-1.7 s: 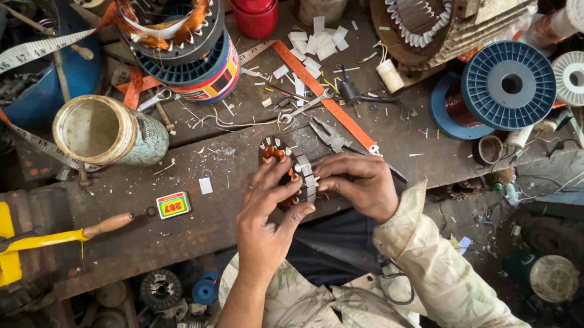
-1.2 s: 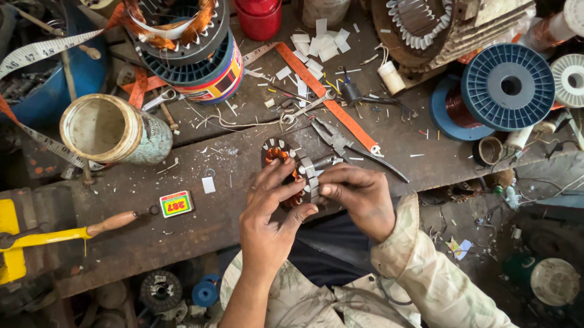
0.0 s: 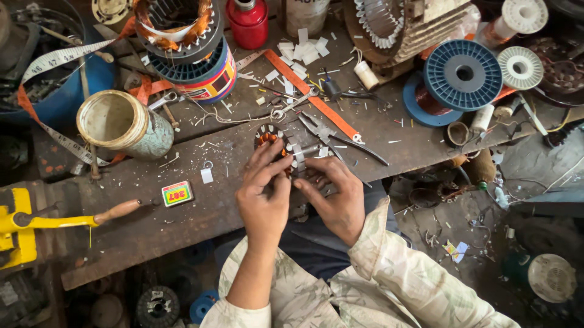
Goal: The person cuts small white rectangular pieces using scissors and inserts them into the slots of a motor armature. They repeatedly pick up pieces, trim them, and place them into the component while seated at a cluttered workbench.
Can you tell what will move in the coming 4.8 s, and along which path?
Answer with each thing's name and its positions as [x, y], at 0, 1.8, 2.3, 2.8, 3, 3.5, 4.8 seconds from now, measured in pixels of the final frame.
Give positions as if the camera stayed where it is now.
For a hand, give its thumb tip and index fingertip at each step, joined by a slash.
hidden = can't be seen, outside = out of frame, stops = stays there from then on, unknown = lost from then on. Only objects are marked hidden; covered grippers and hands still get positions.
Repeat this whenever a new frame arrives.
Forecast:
copper-wound motor armature: [277, 153] [289, 150] stops
right hand: [298, 185]/[307, 163] [359, 276]/[357, 260] [359, 269]/[357, 257] [355, 270]/[357, 263] [370, 270]/[370, 261] [391, 257]/[390, 246] [314, 57]/[309, 42]

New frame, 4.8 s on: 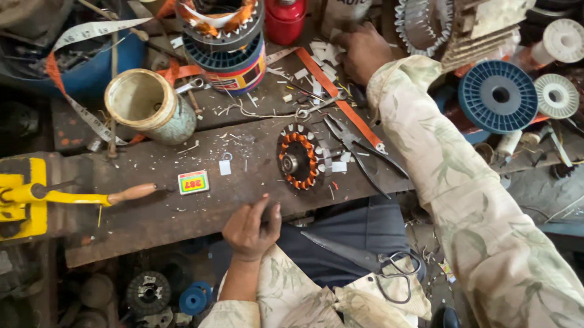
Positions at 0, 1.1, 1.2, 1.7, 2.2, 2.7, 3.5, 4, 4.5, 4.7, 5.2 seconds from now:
large metal scissors: [367, 260] [367, 260] [367, 260] [367, 261] [367, 262] [370, 278] [365, 276] [369, 274] [351, 295] stops
small white rectangular insulation piece: hidden [364, 65] [367, 113] [331, 242] [305, 221] [325, 210] [333, 220] [321, 220] [344, 239] [351, 257] [345, 251]
left hand: [275, 201]/[265, 195] [275, 208]/[262, 198] [275, 210]/[265, 200] [324, 244]/[322, 236] [301, 226]/[298, 216] [318, 219]/[313, 204] [331, 227]/[327, 213] [320, 225]/[318, 213] [339, 244]/[319, 210] [341, 259]/[327, 225] [340, 257]/[332, 230]
right hand: [339, 59]/[336, 43] [373, 68]/[373, 63] [376, 120]/[378, 115] [356, 259]/[354, 247] [397, 286]/[385, 247] [397, 319]/[362, 264] [367, 303]/[354, 261] [369, 296]/[363, 257] [388, 280]/[381, 256] [366, 269]/[359, 250] [356, 256]/[361, 251]

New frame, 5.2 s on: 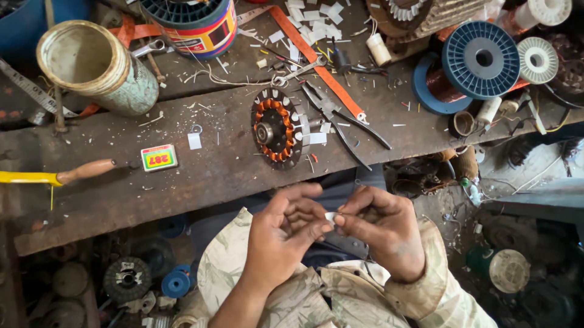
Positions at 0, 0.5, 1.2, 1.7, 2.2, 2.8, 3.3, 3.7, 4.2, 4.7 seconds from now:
large metal scissors: [339, 252] [339, 252] [339, 252] [339, 252] [366, 251] [359, 255] [360, 250] stops
small white rectangular insulation piece: [332, 218] [333, 217] [327, 214] [322, 207] [306, 189] [317, 185] stops
left hand: [327, 223]/[319, 197] [323, 222]/[319, 211] [320, 220]/[321, 211] [320, 210]/[318, 202] [302, 194]/[299, 183] [312, 192]/[307, 181] [315, 190]/[311, 181] [314, 192]/[310, 183] stops
right hand: [343, 223]/[348, 218] [343, 222]/[347, 216] [338, 217]/[340, 211] [354, 226]/[351, 210] [394, 278]/[385, 239] [353, 298]/[337, 246] [355, 288]/[339, 248] [358, 291]/[340, 248] stops

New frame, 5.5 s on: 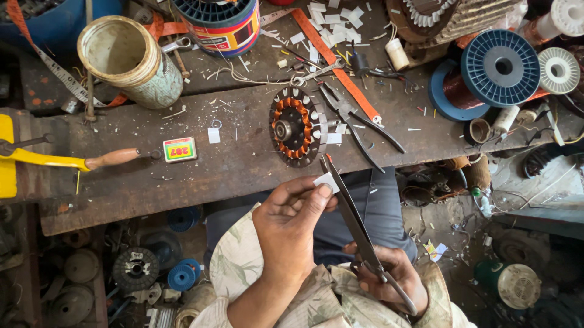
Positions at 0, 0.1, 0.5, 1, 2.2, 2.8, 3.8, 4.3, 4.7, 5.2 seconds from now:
large metal scissors: [367, 246] [367, 245] [366, 243] [367, 242] [362, 242] [363, 243] [362, 243] [366, 247] [347, 242] [347, 242]
small white rectangular insulation piece: [327, 183] [326, 183] [328, 185] [324, 185] [323, 181] [324, 182] [326, 181] [324, 179] [330, 184] [279, 200]
left hand: [322, 192]/[317, 181] [322, 191]/[318, 181] [323, 190]/[319, 182] [324, 192]/[312, 166] [317, 188]/[313, 172] [316, 189]/[313, 173] [322, 188]/[318, 172] [318, 188]/[312, 172] [325, 187]/[321, 174] [272, 200]/[276, 188]
right hand: [365, 289]/[347, 252] [367, 289]/[346, 251] [363, 285]/[347, 253] [363, 285]/[347, 245] [364, 287]/[346, 244] [366, 289]/[348, 245] [366, 286]/[348, 247] [366, 277]/[361, 238] [445, 235]/[440, 216] outside

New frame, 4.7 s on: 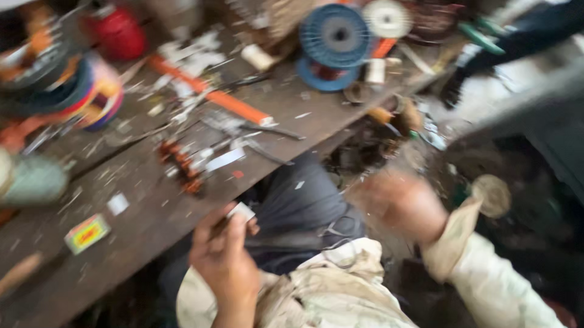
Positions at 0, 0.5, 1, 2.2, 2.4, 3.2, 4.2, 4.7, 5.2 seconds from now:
large metal scissors: [315, 239] [315, 239] [315, 239] [315, 239] [315, 239] [315, 239] [315, 239] [315, 239] [325, 247]
small white rectangular insulation piece: [242, 213] [232, 240] [229, 247] [253, 256] [259, 248] [240, 206] [217, 238] [240, 249] [221, 235]
left hand: [238, 218]/[230, 208] [224, 244]/[225, 231] [223, 249]/[224, 238] [245, 261]/[244, 255] [256, 252]/[254, 247] [258, 212]/[250, 206] [224, 252]/[224, 241] [239, 256]/[231, 248] [215, 243]/[209, 230]
right hand: [373, 207]/[360, 193] outside outside [391, 149]/[339, 132] [342, 155]/[281, 142] [292, 183]/[241, 154] [279, 292]/[277, 286] [301, 262]/[290, 259] [338, 247]/[336, 241]

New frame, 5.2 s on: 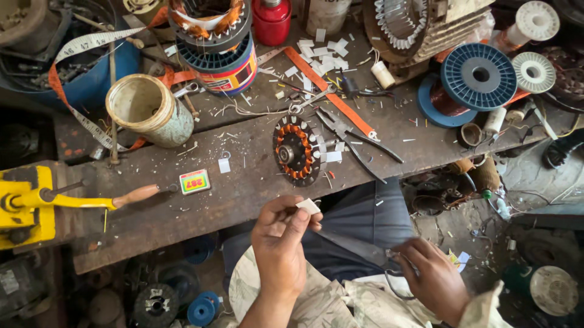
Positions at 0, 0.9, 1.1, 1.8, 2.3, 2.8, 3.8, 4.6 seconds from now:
large metal scissors: [376, 257] [382, 249] [362, 242] [349, 248] [352, 244] [352, 243] [355, 242] [330, 259]
small white rectangular insulation piece: [308, 207] [297, 196] [301, 188] [306, 187] [308, 188] [308, 187] [308, 188] [323, 218]
left hand: [303, 213]/[298, 199] [298, 203]/[281, 188] [301, 194]/[292, 180] [306, 193]/[298, 184] [308, 194]/[301, 184] [308, 193]/[300, 185] [305, 192]/[300, 184] [313, 224]/[312, 216]
right hand: [397, 260]/[396, 254] [393, 280]/[373, 245] [387, 284]/[351, 244] [351, 292]/[336, 244] [354, 290]/[338, 245] [359, 288]/[339, 245] [356, 281]/[344, 241] [338, 234]/[340, 205]

